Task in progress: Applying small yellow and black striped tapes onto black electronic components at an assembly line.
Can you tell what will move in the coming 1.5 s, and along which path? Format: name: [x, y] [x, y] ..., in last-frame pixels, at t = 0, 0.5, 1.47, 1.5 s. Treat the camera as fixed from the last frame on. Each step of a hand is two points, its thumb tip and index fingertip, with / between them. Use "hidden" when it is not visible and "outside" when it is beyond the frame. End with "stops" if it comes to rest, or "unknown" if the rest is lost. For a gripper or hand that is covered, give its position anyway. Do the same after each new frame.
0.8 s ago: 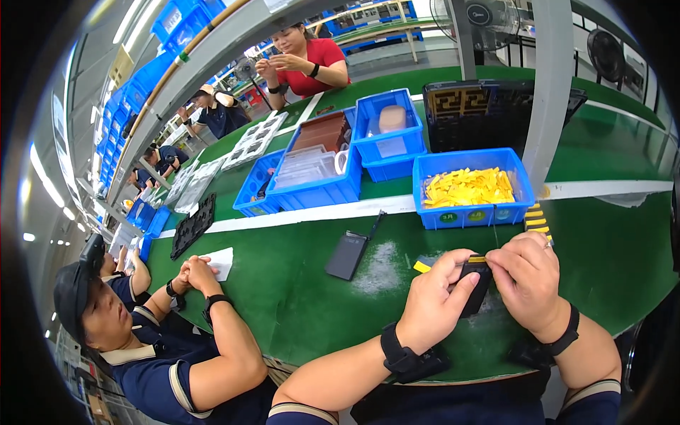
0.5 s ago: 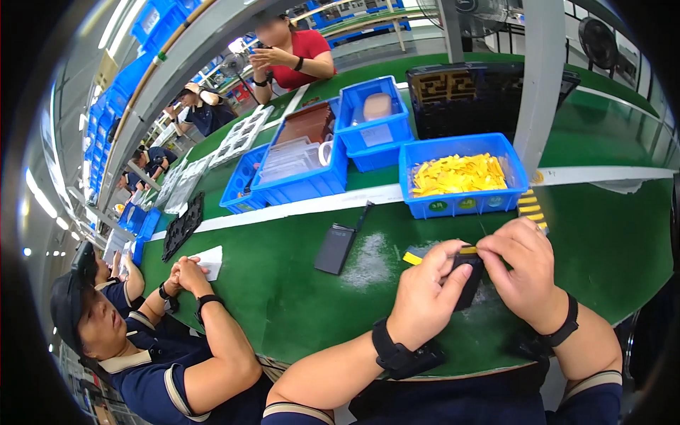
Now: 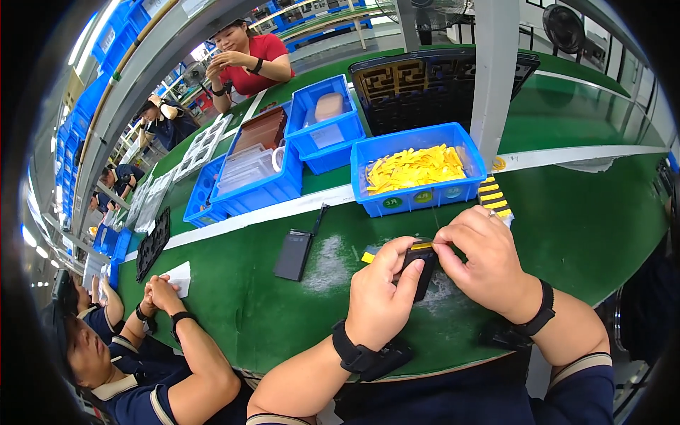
black rectangular component with flex cable: [420, 272] [305, 229] [285, 254] [285, 254]
left hand: [420, 262]/[413, 240] [296, 220]/[293, 210] [366, 254]/[363, 237] [363, 250]/[359, 233]
right hand: [443, 246]/[447, 241] [439, 261]/[443, 257] [429, 268]/[432, 266] [429, 267]/[432, 266]

